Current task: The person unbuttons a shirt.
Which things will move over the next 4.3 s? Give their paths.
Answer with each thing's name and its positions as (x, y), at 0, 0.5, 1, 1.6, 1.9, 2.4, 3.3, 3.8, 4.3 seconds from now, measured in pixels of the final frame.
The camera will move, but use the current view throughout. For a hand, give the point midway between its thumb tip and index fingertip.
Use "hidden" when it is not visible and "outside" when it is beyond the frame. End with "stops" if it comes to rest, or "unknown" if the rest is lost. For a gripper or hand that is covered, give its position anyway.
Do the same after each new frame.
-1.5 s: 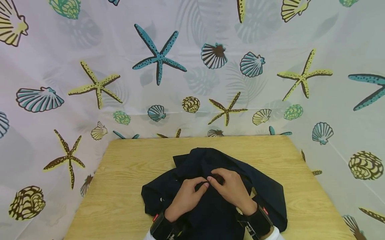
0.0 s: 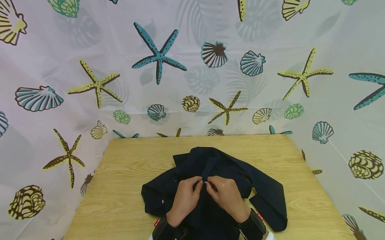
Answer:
navy button-up shirt: (212, 192) (211, 192) (211, 194) (211, 195) (208, 195) (210, 194) (209, 193) (209, 200) (213, 202)
left hand: (204, 177) (203, 178) (190, 197) (186, 214) (175, 170) (180, 163) (191, 156) (200, 171) unknown
right hand: (207, 180) (211, 178) (231, 184) (233, 199) (218, 163) (182, 157) (202, 147) (200, 164) (222, 162)

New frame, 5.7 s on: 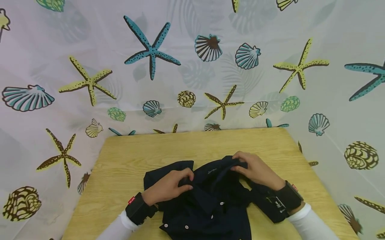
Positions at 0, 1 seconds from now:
navy button-up shirt: (211, 200) (210, 178)
left hand: (194, 182) (182, 136)
right hand: (231, 163) (242, 124)

